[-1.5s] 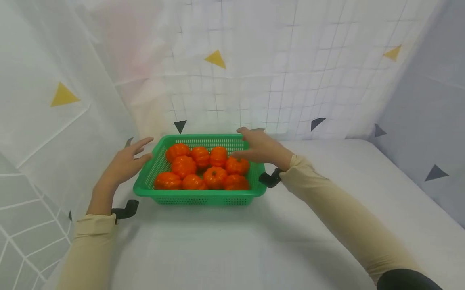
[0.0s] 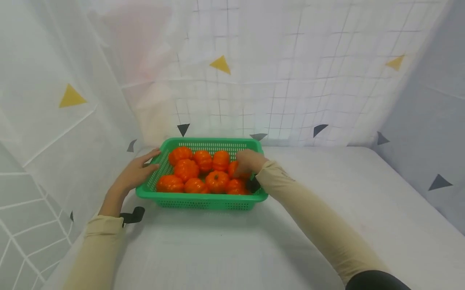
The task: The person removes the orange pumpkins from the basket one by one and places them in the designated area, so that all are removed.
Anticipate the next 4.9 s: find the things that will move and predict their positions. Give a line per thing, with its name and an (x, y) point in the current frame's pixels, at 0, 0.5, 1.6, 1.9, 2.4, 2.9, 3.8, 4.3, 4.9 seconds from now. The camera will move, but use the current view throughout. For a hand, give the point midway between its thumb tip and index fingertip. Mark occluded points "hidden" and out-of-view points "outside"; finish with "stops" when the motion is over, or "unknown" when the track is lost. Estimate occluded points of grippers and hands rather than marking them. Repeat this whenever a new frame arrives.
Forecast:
small orange pumpkin: (237, 170) (237, 168) (238, 156) (247, 153) (259, 154) (267, 151) (280, 146) (281, 151) (283, 156)
right hand: (243, 172) (244, 171) (239, 157) (247, 154) (260, 154) (269, 150) (284, 145) (286, 150) (288, 155)

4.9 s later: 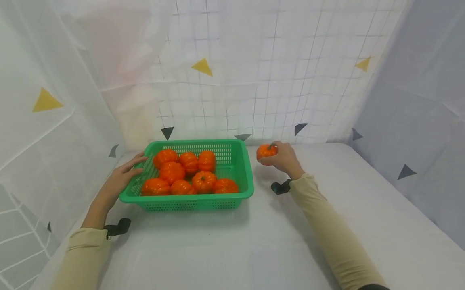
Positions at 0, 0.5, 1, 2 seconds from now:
right hand: (271, 153) (272, 157) (271, 160) (244, 133)

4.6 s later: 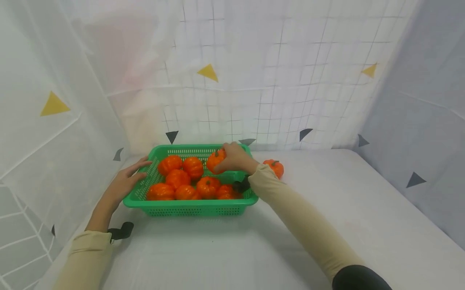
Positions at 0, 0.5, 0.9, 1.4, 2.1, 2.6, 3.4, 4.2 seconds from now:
small orange pumpkin: (217, 162) (225, 157) (233, 156) (246, 155) (265, 157) (279, 156) (291, 157) (295, 164)
right hand: (222, 164) (230, 159) (234, 159) (245, 156) (266, 160) (281, 158) (293, 158) (299, 165)

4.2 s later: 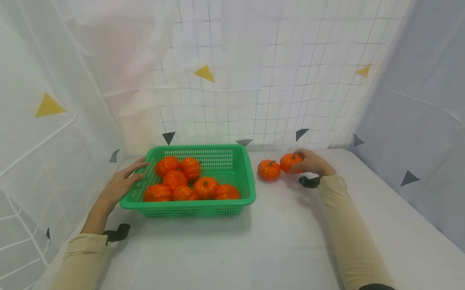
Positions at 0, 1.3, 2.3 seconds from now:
small orange pumpkin: (291, 164) (283, 169) (283, 168)
right hand: (295, 164) (287, 168) (263, 139)

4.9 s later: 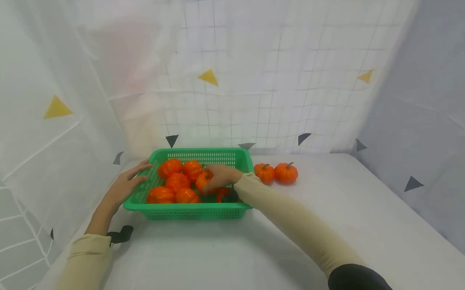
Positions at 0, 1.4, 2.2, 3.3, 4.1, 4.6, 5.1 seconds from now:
small orange pumpkin: (207, 182) (206, 174) (206, 169) (207, 169) (211, 162) (218, 160) (228, 159)
right hand: (208, 184) (205, 174) (206, 167) (206, 166) (214, 162) (221, 160) (229, 159)

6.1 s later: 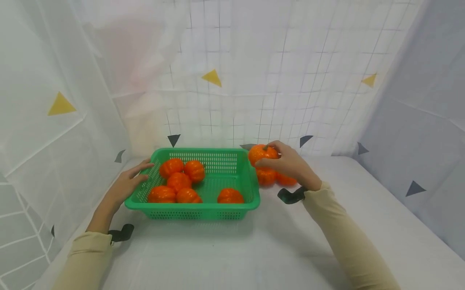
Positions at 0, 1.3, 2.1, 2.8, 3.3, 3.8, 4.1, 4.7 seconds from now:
small orange pumpkin: (263, 156) (299, 155) (311, 160) (312, 167) (311, 173) stops
right hand: (265, 157) (300, 156) (312, 160) (315, 167) (315, 172) (314, 175) (314, 175) (315, 164)

